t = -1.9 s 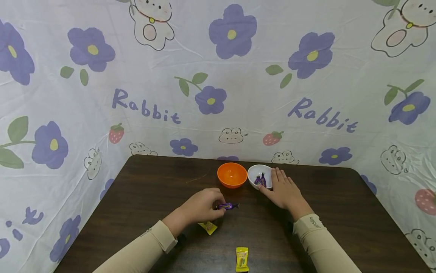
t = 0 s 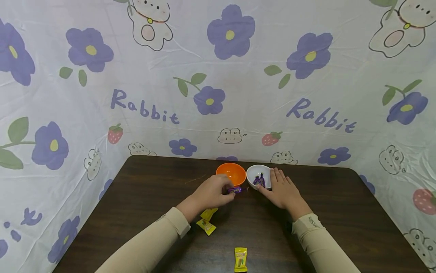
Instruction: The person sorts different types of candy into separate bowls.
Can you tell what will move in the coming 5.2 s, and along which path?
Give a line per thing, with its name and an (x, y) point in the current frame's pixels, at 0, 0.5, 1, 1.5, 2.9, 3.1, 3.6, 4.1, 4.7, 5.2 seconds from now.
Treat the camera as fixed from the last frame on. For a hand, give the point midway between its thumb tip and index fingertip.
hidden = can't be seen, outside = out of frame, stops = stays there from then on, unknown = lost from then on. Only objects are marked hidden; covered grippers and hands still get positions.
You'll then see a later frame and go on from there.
purple wrapped candy: (236, 190) (240, 182) (248, 175) (255, 175) hidden hidden hidden hidden hidden hidden
left hand: (236, 189) (239, 181) (245, 175) (252, 173) (220, 168) (215, 169) (210, 173) (209, 173) (218, 169) (226, 167)

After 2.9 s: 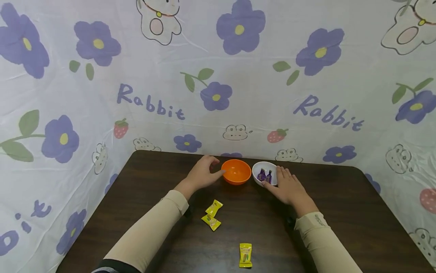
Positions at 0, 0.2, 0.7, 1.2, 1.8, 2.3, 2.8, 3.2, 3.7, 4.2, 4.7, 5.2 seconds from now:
left hand: (225, 165) (220, 166) (215, 169) (214, 170) (223, 166) (231, 164) (237, 167) stops
right hand: (269, 170) (268, 171) (273, 171) (275, 182) (274, 210) (271, 224) (272, 226) (272, 228) (272, 228) (264, 239) (255, 247) (250, 247)

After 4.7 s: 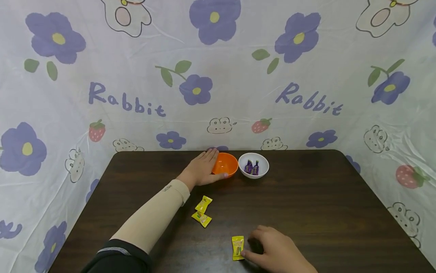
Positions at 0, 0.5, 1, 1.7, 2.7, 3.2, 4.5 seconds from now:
yellow wrapped candy: (238, 248) (238, 248) (238, 247) (238, 246) (241, 243) (242, 245) (252, 201)
right hand: (246, 239) (241, 240) (239, 239) (239, 238) (242, 236) (242, 238) (251, 197)

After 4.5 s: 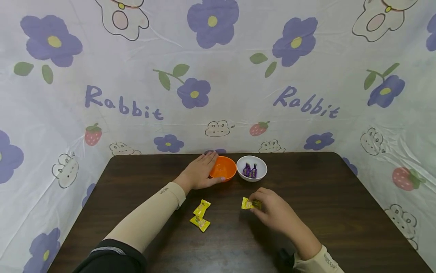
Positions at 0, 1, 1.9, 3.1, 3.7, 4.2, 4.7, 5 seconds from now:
yellow wrapped candy: (251, 204) (239, 169) (217, 168) stops
right hand: (250, 200) (240, 167) (236, 172) (232, 200) (228, 203) (217, 215) (206, 220) (204, 220)

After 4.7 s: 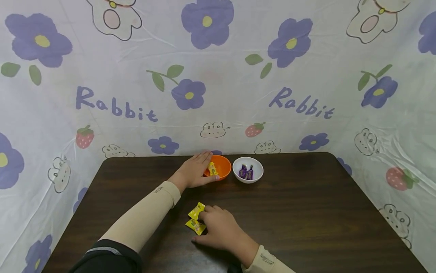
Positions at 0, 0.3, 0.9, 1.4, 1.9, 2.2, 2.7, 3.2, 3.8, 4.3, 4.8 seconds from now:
yellow wrapped candy: (196, 226) (193, 227) (193, 231) (203, 228) (218, 223) (229, 218) (239, 189) (233, 170) (218, 172) hidden hidden
right hand: (202, 223) (200, 223) (201, 225) (209, 221) (222, 217) (232, 211) (241, 187) (235, 169) (227, 164) (227, 170) (222, 188)

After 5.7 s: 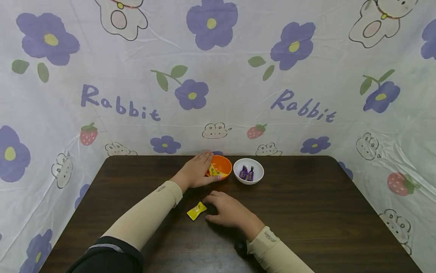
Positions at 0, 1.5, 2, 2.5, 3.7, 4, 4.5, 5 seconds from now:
yellow wrapped candy: (197, 211) (202, 219) (211, 219) (215, 221) (229, 208) (230, 204) (231, 198) (231, 182)
right hand: (209, 203) (207, 213) (214, 214) (219, 215) (231, 204) (232, 200) (233, 194) (232, 181)

